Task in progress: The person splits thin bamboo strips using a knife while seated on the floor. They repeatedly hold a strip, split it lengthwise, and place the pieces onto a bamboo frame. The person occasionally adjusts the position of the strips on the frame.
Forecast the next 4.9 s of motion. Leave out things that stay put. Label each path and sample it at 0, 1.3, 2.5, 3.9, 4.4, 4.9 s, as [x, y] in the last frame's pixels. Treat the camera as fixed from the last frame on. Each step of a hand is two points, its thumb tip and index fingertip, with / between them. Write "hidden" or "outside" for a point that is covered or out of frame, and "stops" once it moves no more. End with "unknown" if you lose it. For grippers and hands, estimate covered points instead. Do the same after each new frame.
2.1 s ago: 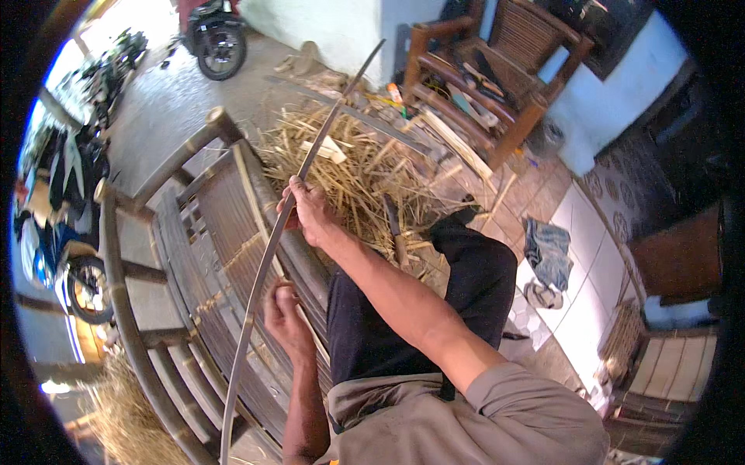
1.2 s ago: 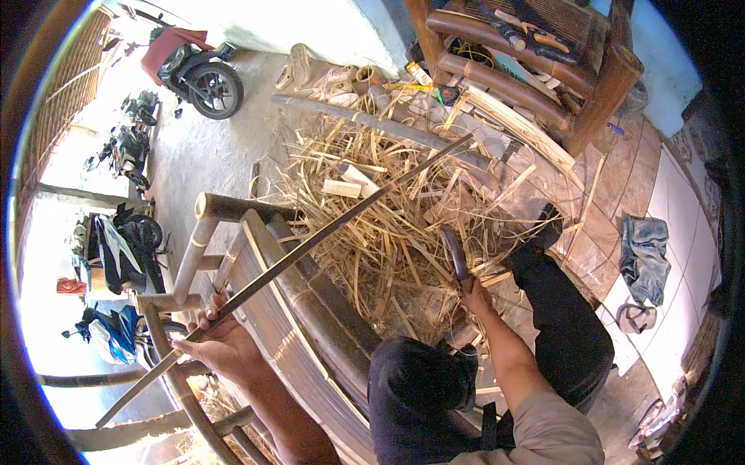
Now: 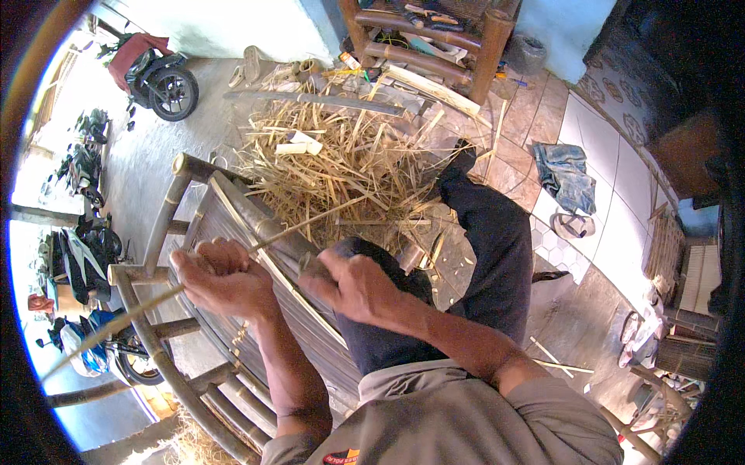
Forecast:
long thin bamboo strip: [254, 250] [237, 245] [236, 246] [238, 250] [238, 255] [238, 249]
large knife with wooden handle: [297, 256] [315, 242] [320, 238] [279, 258] [322, 249] [344, 230]
left hand: [172, 254]/[206, 265] [157, 254]/[191, 277] [155, 269]/[194, 274] [159, 272]/[197, 276] [158, 278]/[197, 285] [156, 272]/[193, 282]
right hand: [309, 282]/[332, 270] [328, 254]/[344, 241] [325, 253]/[347, 250] [318, 274]/[340, 265] [327, 263]/[349, 258] [347, 245]/[367, 243]

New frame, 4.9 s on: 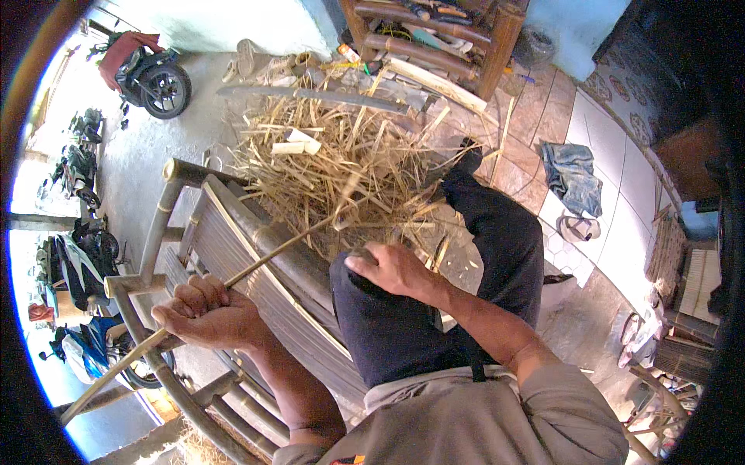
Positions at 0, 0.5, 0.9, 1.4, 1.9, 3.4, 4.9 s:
long thin bamboo strip: [235, 280] [233, 280] [234, 281] [231, 249] [489, 186] [141, 444] [153, 421]
large knife with wooden handle: [347, 244] [354, 234] [357, 241] [417, 243] [682, 200] [226, 313] [244, 295]
left hand: [150, 313]/[190, 319] [157, 299]/[190, 317] [163, 297]/[193, 313] [99, 308]/[117, 306] [368, 150]/[388, 174] unknown
right hand: [351, 261]/[372, 255] [354, 249]/[380, 248] [364, 264]/[385, 265] [438, 268]/[432, 281] [662, 234]/[634, 221] [250, 357]/[262, 329] [266, 343]/[285, 315]

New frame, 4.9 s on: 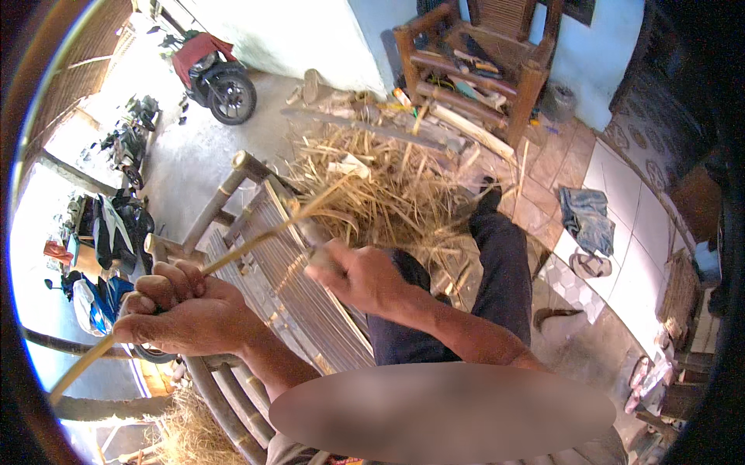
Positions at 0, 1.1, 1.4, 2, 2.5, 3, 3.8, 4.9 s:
long thin bamboo strip: [215, 266] [222, 275] [244, 267] [229, 271] [234, 255] [234, 245] [235, 240] [233, 262]
large knife with wooden handle: [307, 236] [285, 270] [254, 283] [329, 239] [252, 250] [288, 261] [326, 231] [323, 233]
left hand: [112, 341]/[160, 310] [138, 376]/[177, 321] [143, 377]/[183, 320] [141, 372]/[183, 317] [139, 338]/[188, 302] [134, 322]/[187, 296] [133, 308]/[186, 291] [139, 351]/[186, 306]
right hand: [315, 275]/[332, 264] [304, 296]/[325, 283] [309, 291]/[328, 277] [327, 269]/[343, 264] [299, 297]/[313, 271] [312, 269]/[331, 260] [332, 259]/[349, 248] [325, 274]/[340, 266]

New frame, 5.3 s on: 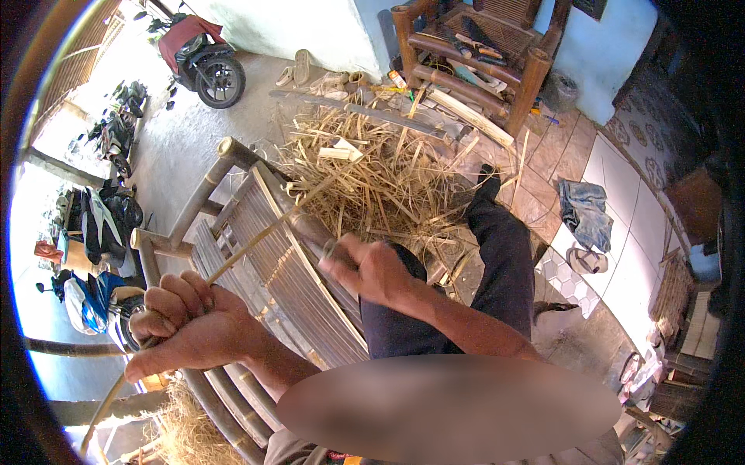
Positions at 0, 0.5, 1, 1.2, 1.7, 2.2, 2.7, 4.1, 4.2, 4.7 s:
long thin bamboo strip: [216, 276] [222, 283] [222, 282] [220, 281] [216, 277] [218, 278] [216, 273] [208, 280] [200, 294] [195, 314]
large knife with wooden handle: [317, 236] [255, 269] [317, 245] [279, 261] [329, 237] [322, 233] [334, 238] [372, 213] [368, 231] [364, 248]
left hand: [130, 386]/[169, 327] [143, 403]/[177, 341] [149, 407]/[179, 342] [148, 406]/[177, 340] [144, 399]/[175, 336] [139, 394]/[172, 331] [135, 387]/[171, 329] [122, 367]/[159, 331] [118, 396]/[143, 353] [129, 421]/[150, 371]
right hand: [328, 256]/[351, 252] [313, 286]/[333, 272] [333, 257]/[350, 252] [328, 272]/[346, 259] [349, 256]/[368, 245] [337, 259]/[356, 251] [335, 258]/[355, 253] [378, 235]/[377, 256] [375, 241]/[374, 264] [370, 287]/[373, 290]

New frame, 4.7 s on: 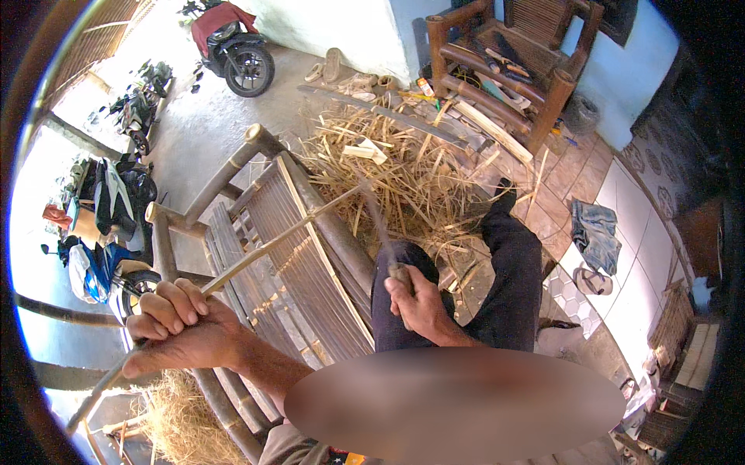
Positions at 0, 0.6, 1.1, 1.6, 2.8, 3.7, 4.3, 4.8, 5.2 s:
long thin bamboo strip: [218, 282] [236, 274] [216, 275] [292, 220] [349, 148] [370, 180] [354, 191] [348, 191] [345, 195]
large knife with wooden handle: [385, 242] [349, 250] [392, 233] [389, 132] [433, 217] [388, 214] [377, 234] stops
left hand: [129, 385]/[161, 335] [140, 384]/[178, 325] [94, 391]/[127, 378] [122, 350]/[146, 351] [304, 123]/[326, 126] [288, 166]/[325, 181] [281, 179]/[309, 198] [279, 180]/[304, 200] [276, 182]/[303, 201]
right hand: [388, 280]/[389, 284] [347, 277]/[360, 266] [396, 260]/[387, 276] [411, 155]/[380, 174] [433, 236]/[443, 237] [395, 231]/[406, 242] [381, 240]/[394, 246] [388, 236]/[404, 242] [397, 250]/[413, 248]

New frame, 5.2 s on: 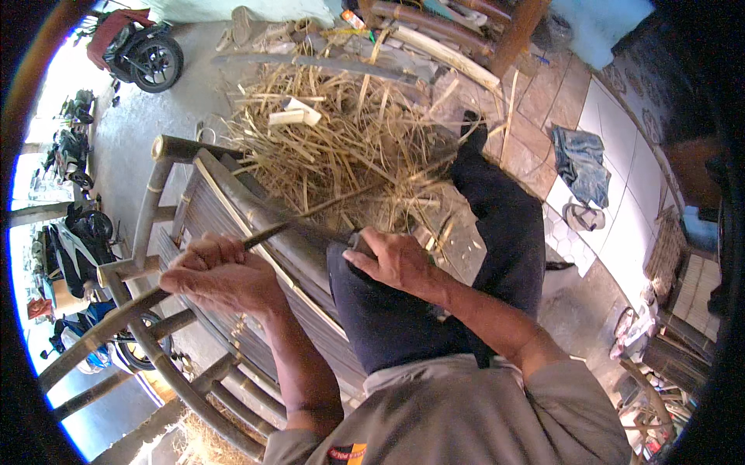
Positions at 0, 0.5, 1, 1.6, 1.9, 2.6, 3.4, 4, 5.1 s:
long thin bamboo strip: [253, 242] [258, 244] [176, 268] [133, 368] [143, 382] [211, 365] [306, 343] [324, 347] [320, 360]
large knife with wooden handle: [332, 235] [360, 222] [384, 222] [364, 255] [300, 299] [269, 291] [262, 301] stops
left hand: [159, 283]/[206, 270] [160, 296]/[208, 272] [184, 257]/[231, 249] [125, 392]/[134, 356] [134, 404]/[134, 388] [209, 385]/[206, 371] [338, 378]/[331, 373] [384, 386]/[376, 387] [395, 385]/[395, 391]
right hand: [353, 251]/[372, 239] [356, 236]/[374, 241] [393, 222]/[396, 244] [386, 286]/[399, 280] [325, 308]/[330, 290] [288, 301]/[286, 286] [279, 322]/[287, 325] [259, 290]/[265, 293] [206, 297]/[214, 299]

